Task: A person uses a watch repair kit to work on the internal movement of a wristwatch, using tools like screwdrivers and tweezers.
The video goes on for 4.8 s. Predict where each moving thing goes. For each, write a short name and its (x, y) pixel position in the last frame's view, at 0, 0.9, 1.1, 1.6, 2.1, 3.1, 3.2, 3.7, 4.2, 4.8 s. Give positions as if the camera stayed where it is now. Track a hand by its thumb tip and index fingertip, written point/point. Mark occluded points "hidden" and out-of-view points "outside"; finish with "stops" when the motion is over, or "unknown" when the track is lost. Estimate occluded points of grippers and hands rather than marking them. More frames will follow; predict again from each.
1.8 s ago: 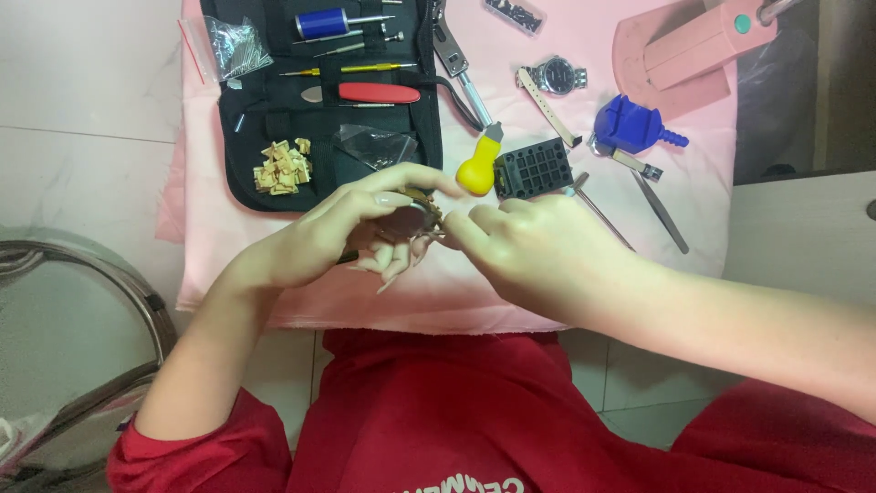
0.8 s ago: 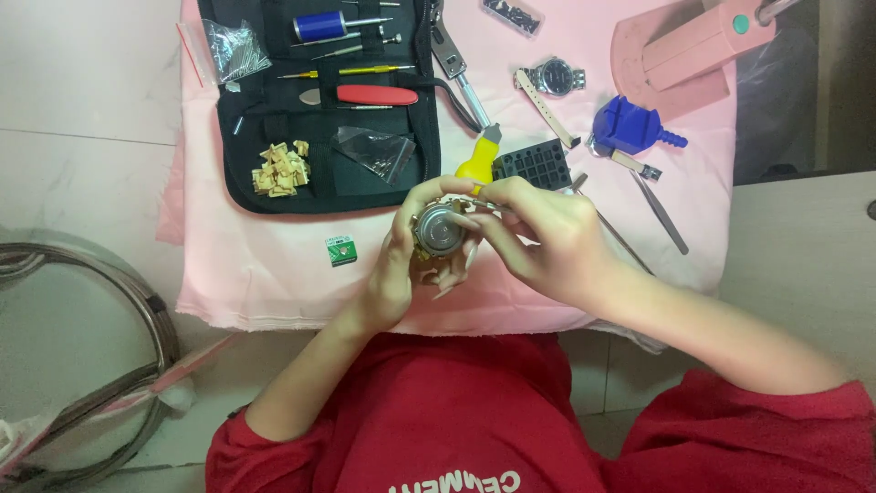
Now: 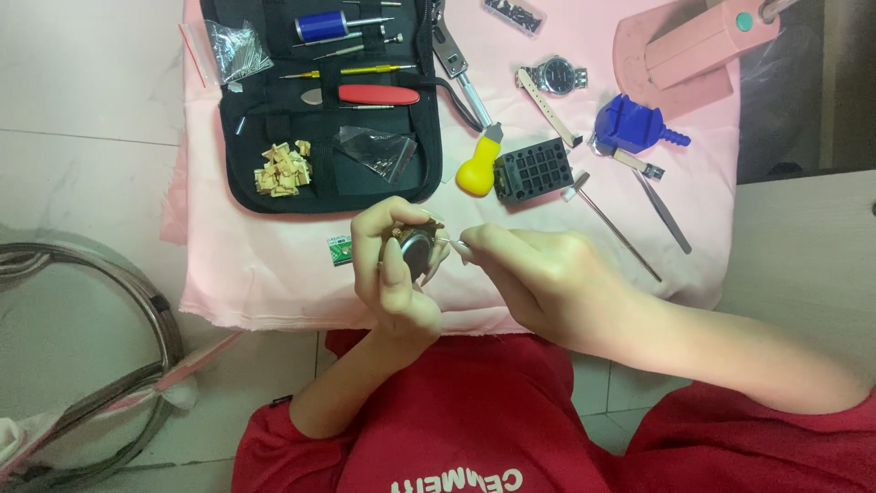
gold watch case with silver back: (415, 252) (425, 255) (427, 256) (431, 246) (442, 218) (427, 212) (427, 215) (416, 202) (429, 172) (412, 173)
small silver screwdriver: (465, 248) (466, 252) (468, 250) (468, 246) (475, 237) (468, 209) (468, 209) (469, 205) (463, 194) (456, 182)
left hand: (382, 237)/(414, 217) (392, 243)/(425, 220) (393, 245)/(429, 222) (421, 249)/(443, 217) (428, 199)/(462, 208) (426, 220)/(434, 180) (428, 226)/(432, 180) (402, 197)/(431, 175) (426, 137)/(451, 152) (403, 178)/(413, 146)
right hand: (483, 247)/(465, 259) (473, 245)/(460, 274) (473, 251)/(467, 282) (489, 254)/(484, 266) (501, 228)/(499, 214) (472, 220)/(472, 245) (470, 217)/(471, 244) (486, 182)/(479, 180) (489, 181)/(511, 191) (480, 190)/(469, 204)

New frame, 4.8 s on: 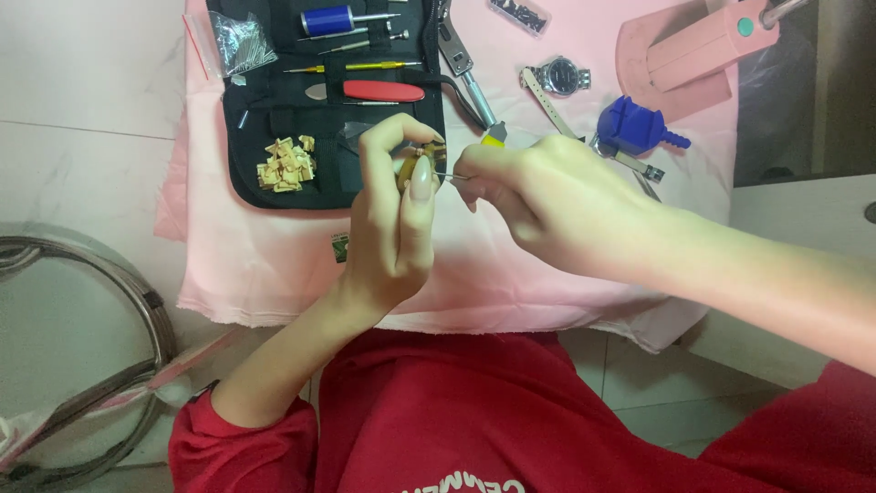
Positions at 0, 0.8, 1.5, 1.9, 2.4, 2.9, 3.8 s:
gold watch case with silver back: (426, 167) (420, 157) (421, 150) (416, 162) (422, 168) (443, 204) (418, 246)
small silver screwdriver: (465, 178) (457, 171) (451, 164) hidden hidden hidden (483, 247)
left hand: (417, 172)/(427, 140) (411, 130)/(444, 147) (413, 147)/(431, 123) (401, 131)/(432, 146) (426, 137)/(443, 150) (457, 180)/(462, 223) (397, 233)/(431, 191)
right hand: (489, 187)/(478, 200) (495, 162)/(499, 152) (543, 177)/(493, 169) (481, 141)/(487, 157) (494, 164)/(477, 162) (506, 203)/(511, 223) (502, 246)/(502, 240)

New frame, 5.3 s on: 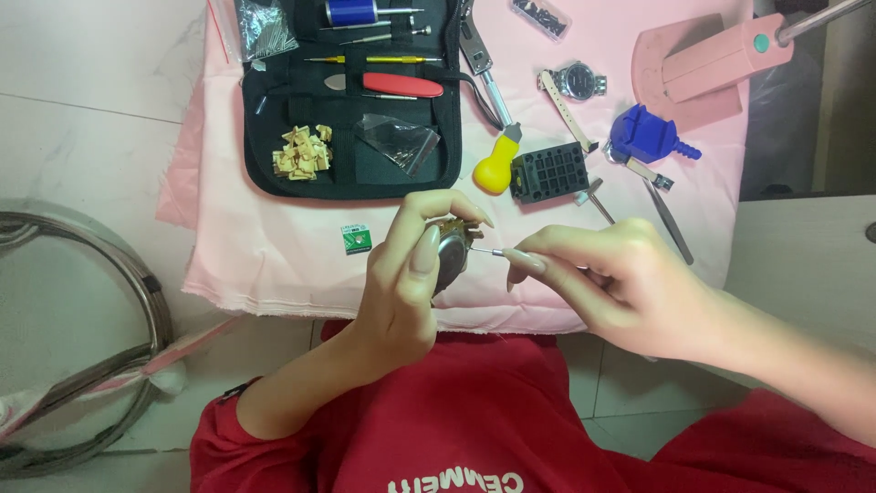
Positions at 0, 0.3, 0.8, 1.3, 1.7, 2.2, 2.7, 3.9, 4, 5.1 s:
gold watch case with silver back: (450, 255) (450, 254) (452, 245) (462, 241) (459, 232) (453, 226) (454, 222) (477, 226) (485, 223) (519, 250)
small silver screwdriver: (506, 253) (506, 253) (502, 256) (505, 255) (500, 240) (490, 235) (487, 245) (529, 230) (536, 233) (559, 251)
left hand: (425, 239)/(474, 219) (428, 241)/(473, 220) (448, 255)/(477, 221) (454, 222)/(490, 229) (450, 207)/(484, 218) (445, 213)/(480, 207) (450, 186)/(481, 205) (468, 211)/(476, 181) (472, 201)/(488, 180) (512, 225)/(529, 215)
right hand: (528, 266)/(511, 270) (524, 266)/(516, 283) (526, 265)/(506, 267) (555, 241)/(535, 233) (510, 245)/(541, 237) (542, 212)/(511, 205) (541, 221)/(536, 206) (542, 207)/(533, 202) (550, 214)/(540, 204) (595, 237)/(589, 236)

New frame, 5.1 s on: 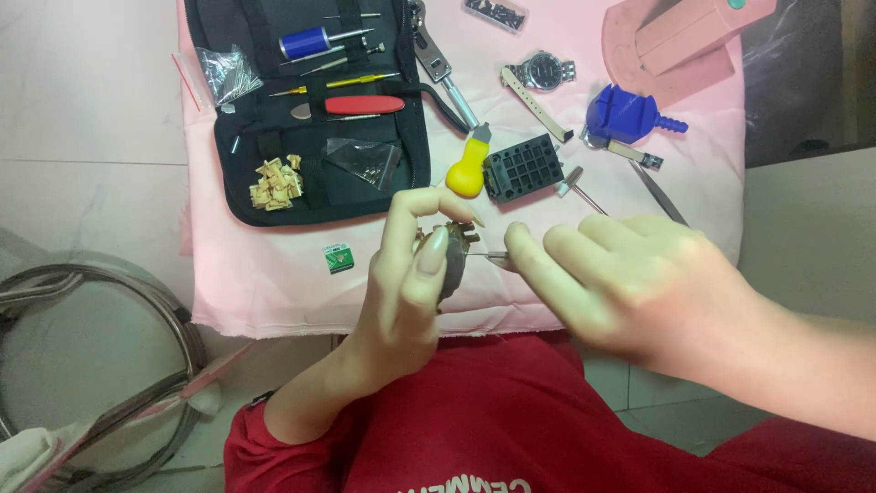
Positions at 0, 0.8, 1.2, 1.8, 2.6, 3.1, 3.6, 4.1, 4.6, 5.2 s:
gold watch case with silver back: (450, 260) (511, 258) (449, 245) (441, 298) (433, 292) (434, 245) (462, 243) (480, 256) stops
small silver screwdriver: (501, 255) (500, 246) (500, 241) (497, 302) (502, 316) (495, 236) (515, 228) (521, 234) stops
left hand: (431, 238)/(464, 223) (517, 222)/(529, 279) (425, 217)/(459, 206) (397, 271)/(463, 260) (402, 260)/(466, 273) (448, 248)/(428, 215) (461, 247)/(450, 208) (461, 280)/(449, 220) (457, 291)/(446, 235) (396, 344)/(397, 348)
right hand: (534, 237)/(529, 236) (613, 295)/(618, 285) (519, 247)/(513, 240) (490, 301)/(481, 307) (507, 326)/(489, 334) (501, 235)/(496, 226) (526, 229)/(527, 218) (685, 193)/(694, 184) (702, 202)/(704, 191) (699, 239)/(684, 246)

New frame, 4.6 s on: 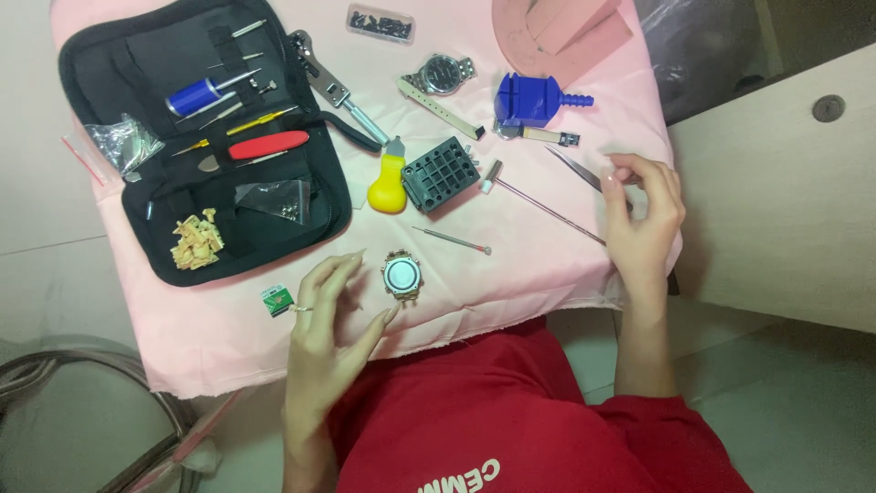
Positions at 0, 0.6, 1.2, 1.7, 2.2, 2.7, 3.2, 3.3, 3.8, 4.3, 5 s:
gold watch case with silver back: (401, 275) (401, 275) (401, 275) (381, 281) stops
black watch holder block: (439, 175) (439, 175) (439, 175) (439, 175) (457, 19) outside (445, 4) stops
beige watch strap with holes: (441, 108) (441, 108) (436, 111) (402, 105) (386, 108) stops
blue-handled pin tool: (193, 97) (193, 97) (193, 97) (193, 97) (193, 97) (193, 97) (187, 98) (167, 76) (158, 97) (175, 104) (169, 101)
left hand: (388, 312)/(361, 261) (349, 374)/(353, 377) (403, 314)/(381, 270) (406, 307)/(381, 249) (400, 304)/(380, 251) stops
right hand: (612, 174)/(611, 164) (608, 214)/(601, 222) (463, 125)/(471, 122) (421, 180)/(407, 108) (420, 38)/outside (306, 49)/(325, 24) (195, 105)/(189, 80) (177, 83)/(186, 69) (172, 93)/(204, 96) (188, 96)/(216, 90) (218, 100)/(214, 84)

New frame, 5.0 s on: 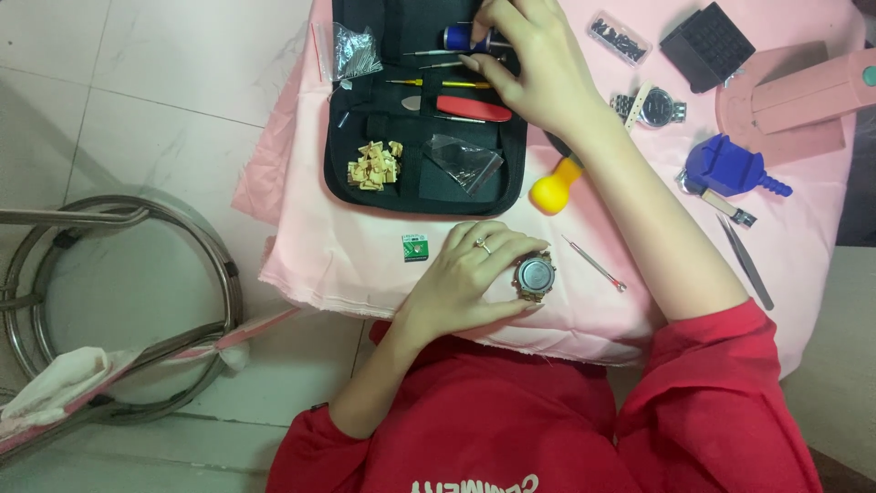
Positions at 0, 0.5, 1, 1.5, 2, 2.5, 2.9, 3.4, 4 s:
blue-handled pin tool: (465, 37) (442, 39) stops
thin yellow spring bar tool: (449, 84) (449, 84) (449, 84) (449, 84) (430, 85) (396, 103) (385, 105) (371, 108) (403, 108)
left hand: (535, 302)/(542, 248) (535, 301)/(542, 248) (536, 301)/(542, 248) (535, 301)/(542, 248) (531, 312)/(519, 236) (449, 225)/(454, 213) (448, 227)/(453, 212) (447, 226)/(453, 212) (439, 223)/(430, 203)
right hand: (470, 51)/(483, 36) (517, 19)/(536, 35) (488, 68)/(501, 78) (483, 88)/(492, 75) (429, 64)/(443, 62) (371, 83)/(389, 62) (328, 92)/(341, 71) (359, 107)/(374, 86) (403, 68)/(409, 83)

